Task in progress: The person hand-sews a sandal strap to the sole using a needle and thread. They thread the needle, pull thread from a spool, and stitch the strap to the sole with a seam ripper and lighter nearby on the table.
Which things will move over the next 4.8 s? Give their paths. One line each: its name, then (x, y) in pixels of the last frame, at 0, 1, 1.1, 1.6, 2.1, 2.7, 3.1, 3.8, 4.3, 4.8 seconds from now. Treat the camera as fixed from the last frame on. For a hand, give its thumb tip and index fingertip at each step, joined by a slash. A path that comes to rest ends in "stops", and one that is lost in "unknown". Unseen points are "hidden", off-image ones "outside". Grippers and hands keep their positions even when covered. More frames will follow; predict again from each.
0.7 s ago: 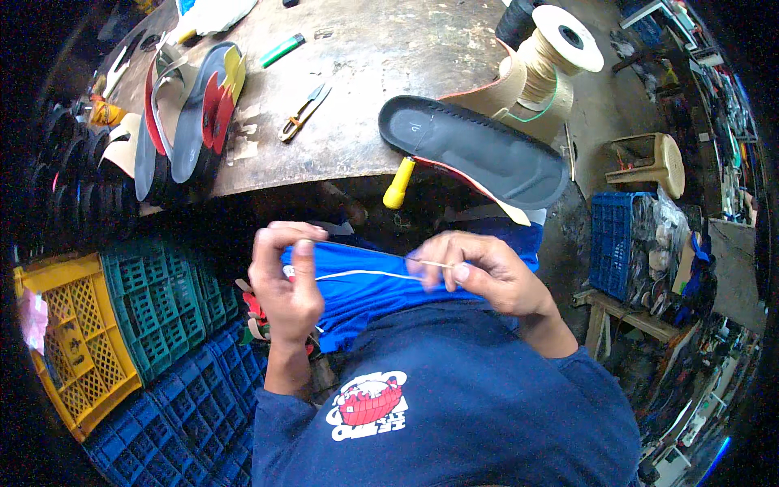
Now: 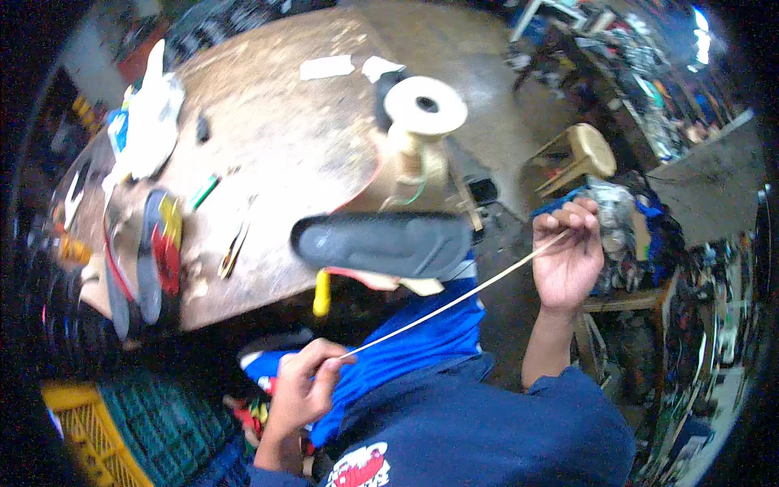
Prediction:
length of cream thread: (456, 301) (325, 241) (319, 240) (318, 249) (324, 259) (323, 263) (324, 262) (321, 267) (322, 278) (331, 280)
yellow-handled awl: (321, 293) (321, 293) (321, 293) (321, 293) (330, 300) (332, 308) (329, 319) (318, 341) (335, 346) (240, 249)
left hand: (339, 358)/(350, 358) (289, 237)/(288, 239) (296, 235)/(293, 237) (295, 289)/(289, 299) (344, 300)/(343, 298) (345, 311)/(339, 304) (337, 321)/(335, 325) (319, 345)/(327, 361) (332, 347)/(314, 344) (265, 272)/(255, 267)
right hand: (601, 219)/(597, 208) (358, 238)/(341, 221) (355, 257)/(330, 245) (362, 272)/(332, 258) (369, 279)/(336, 263) (372, 271)/(339, 266) (365, 274)/(336, 268) (357, 277)/(329, 271) (350, 280)/(323, 270) (348, 280)/(332, 266)

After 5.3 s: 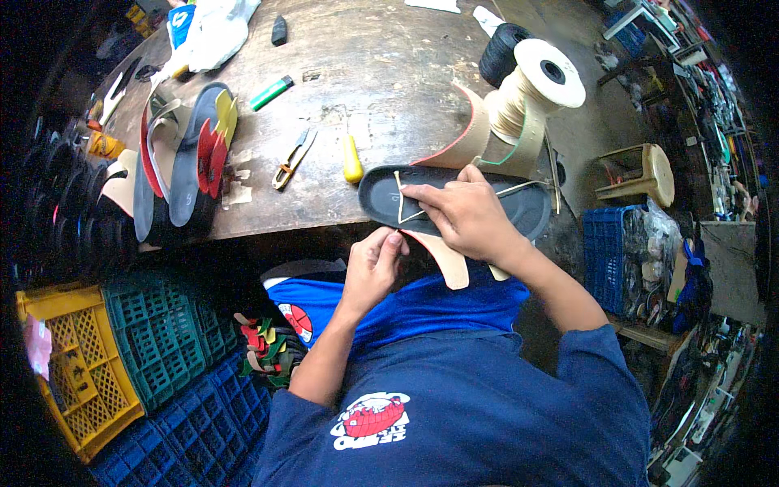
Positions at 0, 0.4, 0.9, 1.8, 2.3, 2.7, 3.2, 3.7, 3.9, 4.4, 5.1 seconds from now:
black sandal sole with tan straps: (456, 202) (455, 205) (455, 204) (453, 200) (453, 200) (450, 201) (448, 203) (452, 198) (446, 189) (451, 188) (435, 179)
length of cream thread: (400, 219) (360, 278) (405, 243) (401, 241) (399, 240) (395, 240) (390, 241) (372, 237) (358, 243) hidden hidden
orange thread snips: (293, 159) (293, 159) (293, 159) (293, 159) (293, 159) (293, 159) (293, 159) (293, 159) (293, 159) (353, 177) (355, 191)
left hand: (398, 233)/(403, 254) (327, 329)/(314, 337) (409, 249)/(412, 236) (364, 272)/(363, 248) (404, 262)/(402, 268) (340, 230)/(364, 251) (340, 208)/(351, 245) (334, 227)/(346, 244) (287, 177)/(280, 169) (334, 165)/(348, 172) (346, 185)/(354, 186)
right hand: (427, 211)/(411, 195) (423, 213)/(411, 197) (429, 230)/(435, 220) (425, 224)/(428, 218) (426, 225)/(429, 219) (422, 224)/(428, 217) (423, 230)/(431, 222) (428, 236)/(434, 227) (428, 235)/(426, 227) (385, 290)/(394, 252) (415, 256)/(388, 253)

